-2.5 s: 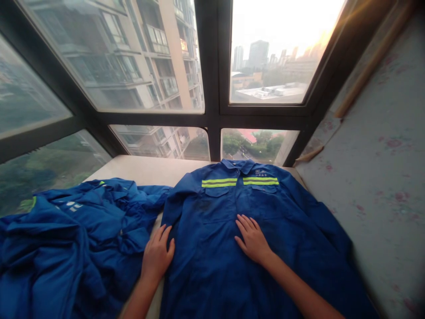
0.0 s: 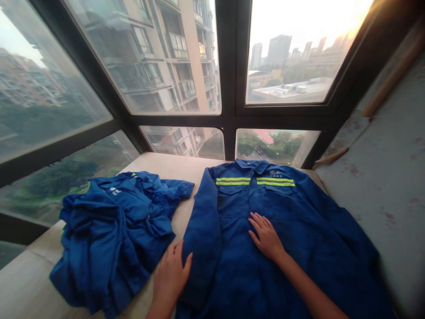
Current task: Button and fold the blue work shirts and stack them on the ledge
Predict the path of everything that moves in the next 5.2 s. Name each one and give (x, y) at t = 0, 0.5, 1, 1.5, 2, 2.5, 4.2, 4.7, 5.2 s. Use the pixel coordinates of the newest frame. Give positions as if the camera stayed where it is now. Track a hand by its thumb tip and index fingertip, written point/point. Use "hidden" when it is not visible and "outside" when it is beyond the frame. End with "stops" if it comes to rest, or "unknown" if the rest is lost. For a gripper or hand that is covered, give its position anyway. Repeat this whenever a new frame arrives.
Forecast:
blue work shirt with yellow reflective chest stripes: (258, 236) (255, 238) (258, 236) (261, 235) (262, 228) (264, 224) (259, 238) (260, 241) (260, 238)
left hand: (189, 254)/(185, 243) (174, 250)/(172, 246) unknown
right hand: (251, 231)/(248, 219) (251, 231)/(247, 220) (268, 240)/(258, 241) (256, 252)/(253, 241) (238, 188)/(237, 188) (212, 170)/(215, 169) unknown

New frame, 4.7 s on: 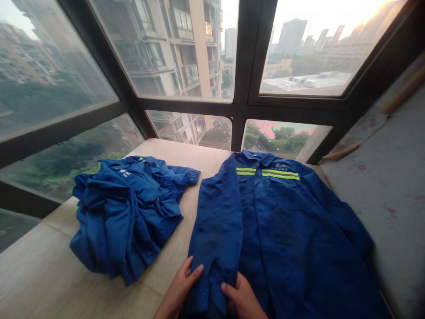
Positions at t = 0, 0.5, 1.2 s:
blue work shirt with yellow reflective chest stripes: (264, 226) (263, 223) (264, 215)
left hand: (200, 261)/(196, 252) (194, 270)/(193, 264) (204, 182)/(203, 182)
right hand: (222, 285)/(216, 269) (239, 272)/(237, 272) (232, 162)/(236, 157)

